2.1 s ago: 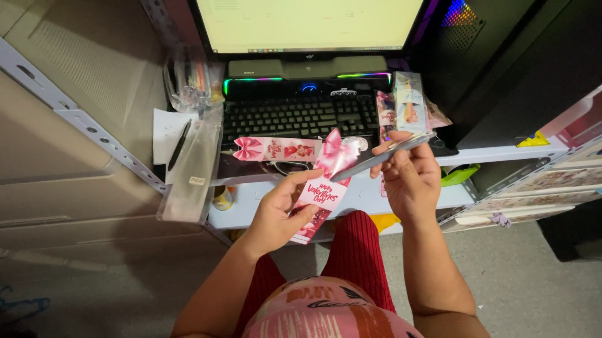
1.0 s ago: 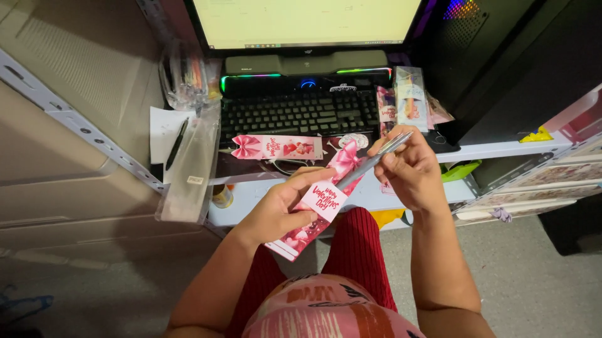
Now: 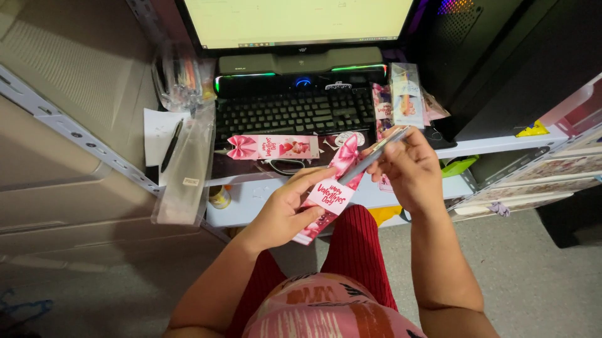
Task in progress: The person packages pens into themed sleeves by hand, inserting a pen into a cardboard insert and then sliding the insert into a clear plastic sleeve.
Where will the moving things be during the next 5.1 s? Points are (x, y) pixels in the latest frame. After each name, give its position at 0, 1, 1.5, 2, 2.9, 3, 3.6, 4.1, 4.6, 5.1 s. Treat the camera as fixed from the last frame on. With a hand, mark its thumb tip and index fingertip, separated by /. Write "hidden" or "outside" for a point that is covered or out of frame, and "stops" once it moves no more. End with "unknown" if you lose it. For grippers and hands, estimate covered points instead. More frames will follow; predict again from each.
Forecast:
gray pen: (370, 160) (358, 168) (353, 174) (349, 183) (344, 185) (344, 184) (334, 184) (327, 188) (323, 192) (319, 188)
pink Valentine's cardboard insert: (329, 193) (336, 193) (337, 196) (336, 198) (341, 192) (341, 192) (331, 187) (323, 193) (321, 193) (317, 187)
left hand: (323, 212)/(335, 172) (315, 203)/(335, 174) (321, 218)/(338, 176) (322, 223)/(339, 176) (337, 221)/(335, 174) (335, 218)/(334, 173) (327, 189)/(338, 165) (317, 177)/(327, 150) (316, 168)/(324, 141) (313, 171)/(312, 143)
right hand: (387, 145)/(386, 134) (376, 150)/(377, 130) (366, 155)/(369, 137) (367, 162)/(368, 146) (356, 158)/(355, 141) (354, 162)/(353, 144) (351, 157)/(348, 141) (334, 167)/(338, 143) (328, 169)/(334, 143) (325, 168)/(337, 142)

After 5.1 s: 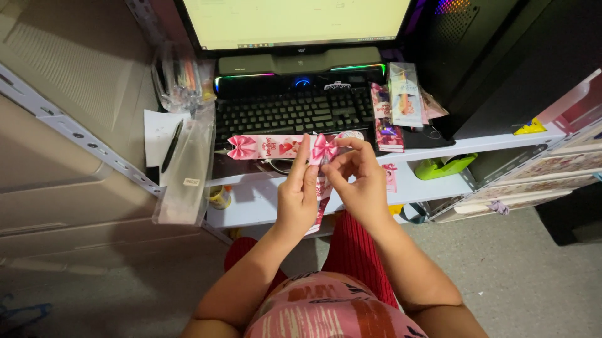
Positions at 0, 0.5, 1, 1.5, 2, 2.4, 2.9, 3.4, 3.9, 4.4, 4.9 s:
gray pen: (321, 188) (318, 187) (308, 194) (338, 200) (346, 196) (347, 176) (349, 173) (354, 175) (381, 162) (413, 151) (422, 152)
pink Valentine's cardboard insert: (319, 186) (316, 185) (308, 189) (338, 195) (346, 191) (349, 171) (352, 168) (357, 170) (387, 158) (421, 148) (428, 150)
clear plastic sleeve: hidden hidden hidden hidden hidden hidden hidden (181, 55) (241, 79) (315, 189) (322, 191)
left hand: (314, 171)/(313, 142) (305, 171)/(293, 142) (300, 165)/(292, 139) (206, 114)/(213, 97) (210, 119)/(209, 112) (192, 91)/(190, 91) (197, 96)/(191, 97) (153, 19)/(162, 20) (245, 44)/(250, 24) (318, 142)/(318, 137) (327, 164)/(335, 149)
right hand: (326, 168)/(338, 141) (320, 173)/(334, 146) (310, 188)/(315, 180) (345, 187)/(339, 183) (353, 183)/(347, 178) (352, 168)/(359, 159) (356, 166)/(361, 157) (363, 168)/(370, 167) (393, 157)/(393, 149) (441, 146)/(450, 129) (449, 147)/(458, 134)

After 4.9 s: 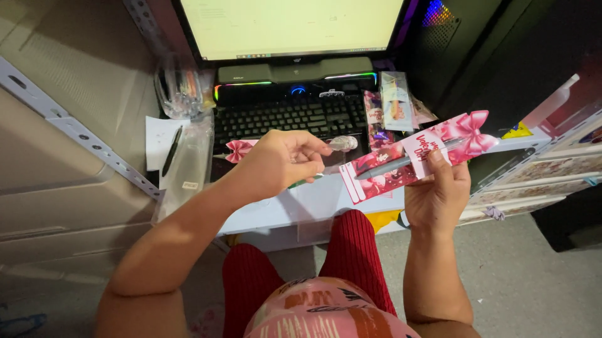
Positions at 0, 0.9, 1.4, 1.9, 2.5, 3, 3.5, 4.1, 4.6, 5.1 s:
gray pen: (411, 159) (403, 158) (409, 152) (403, 140) (387, 140) (381, 142) (376, 144) (375, 143) (372, 144) (368, 149)
pink Valentine's cardboard insert: (417, 157) (410, 156) (416, 150) (410, 138) (394, 137) (386, 139) (380, 141) (378, 140) (375, 142) (371, 146)
clear plastic sleeve: (315, 195) (323, 189) (321, 204) (310, 224) (317, 220) (322, 225) (330, 217) (323, 221) (324, 220) (331, 222)
left hand: (319, 170)/(327, 155) (311, 169)/(327, 168) (342, 181)/(337, 183) (352, 185)/(335, 176) (348, 190)/(326, 177) (351, 186)/(331, 176) (350, 179)/(334, 178) (350, 183)/(334, 177) (350, 181)/(333, 181) (350, 180)/(339, 179)
right hand: (436, 154)/(444, 141) (420, 155)/(439, 140) (427, 150)/(446, 135) (418, 140)/(437, 127) (401, 132)/(413, 117) (393, 132)/(399, 119) (388, 128)/(390, 120) (385, 127)/(386, 118) (385, 127)/(384, 125) (381, 135)/(377, 132)

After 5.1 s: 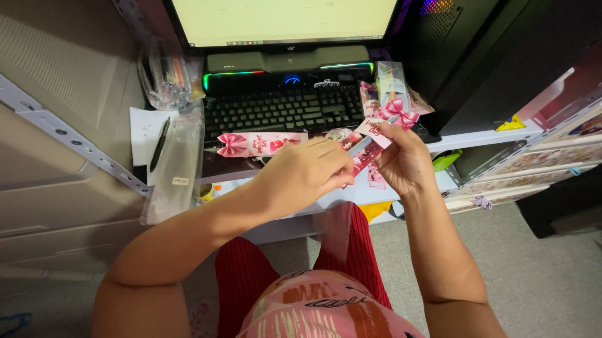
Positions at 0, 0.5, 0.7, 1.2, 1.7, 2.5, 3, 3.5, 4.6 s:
clear plastic sleeve: (333, 218) (336, 209) (335, 210) (325, 217) (328, 223) (316, 234) (323, 234) (326, 232) (317, 232)
left hand: (353, 175)/(342, 173) (341, 184)/(348, 179) (339, 182)/(351, 176) (342, 181)/(351, 178) (342, 181)/(354, 178) (346, 173)/(346, 171) (346, 178)/(342, 167) (345, 178)/(337, 166) (349, 186)/(346, 182)
right hand: (381, 126)/(377, 123) (391, 116)/(391, 114) (390, 117)/(390, 116) (387, 115)/(386, 112) (384, 116)/(383, 111) (379, 122)/(378, 117) (380, 126)/(374, 122) (382, 122)/(375, 121) (380, 124)/(368, 122)

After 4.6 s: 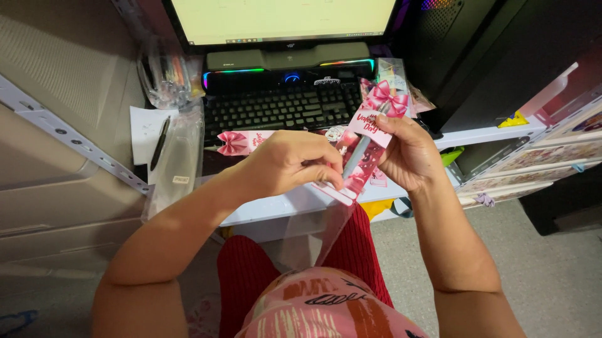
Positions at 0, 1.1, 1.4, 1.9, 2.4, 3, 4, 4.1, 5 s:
gray pen: (365, 142) (363, 140) (365, 141) (374, 138) (398, 122) (417, 115) (403, 115) (401, 116) (382, 135)
pink Valentine's cardboard insert: (366, 140) (363, 139) (366, 141) (376, 136) (401, 120) (422, 113) (412, 110) (408, 111) (390, 130)
clear plastic sleeve: (315, 227) (331, 219) (329, 218) (326, 208) (340, 203) (328, 179) (313, 190) (315, 188) (307, 192)
left hand: (347, 181)/(344, 178) (348, 185)/(339, 178) (349, 183)/(335, 180) (324, 170)/(335, 178) (331, 174)/(339, 172) (328, 162)/(339, 133) (334, 173)/(327, 160) (334, 175)/(326, 161) (329, 159)/(313, 155)
right hand: (380, 120)/(368, 118) (377, 121)/(364, 121) (381, 122)/(370, 123) (393, 112)/(384, 114) (425, 110)/(425, 103) (445, 106)/(450, 102) (436, 110)/(446, 100) (432, 111)/(442, 99) (409, 122)/(416, 106)

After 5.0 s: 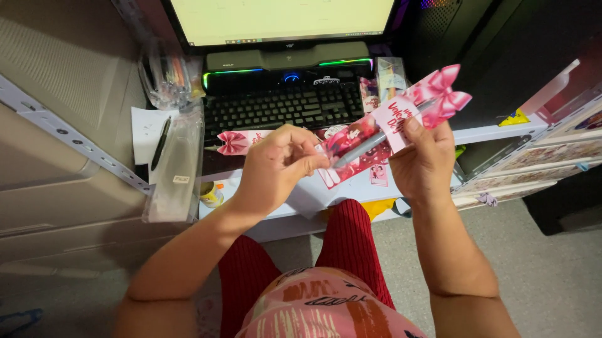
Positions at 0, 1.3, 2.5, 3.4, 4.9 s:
gray pen: (381, 134) (332, 165) (331, 151) (310, 193) (335, 220)
pink Valentine's cardboard insert: (389, 129) (338, 156) (333, 144) (313, 190) (335, 217)
clear plastic sleeve: (306, 191) (300, 207) (314, 194) (310, 197) (335, 210)
left hand: (328, 158)/(312, 154) (334, 167)/(317, 160) (323, 154)/(309, 151) (327, 155)/(317, 154) (335, 163)/(331, 163)
right hand: (409, 121)/(415, 104) (337, 159)/(345, 130) (349, 160)/(353, 158) (341, 160)/(342, 150) (379, 164)/(376, 167)

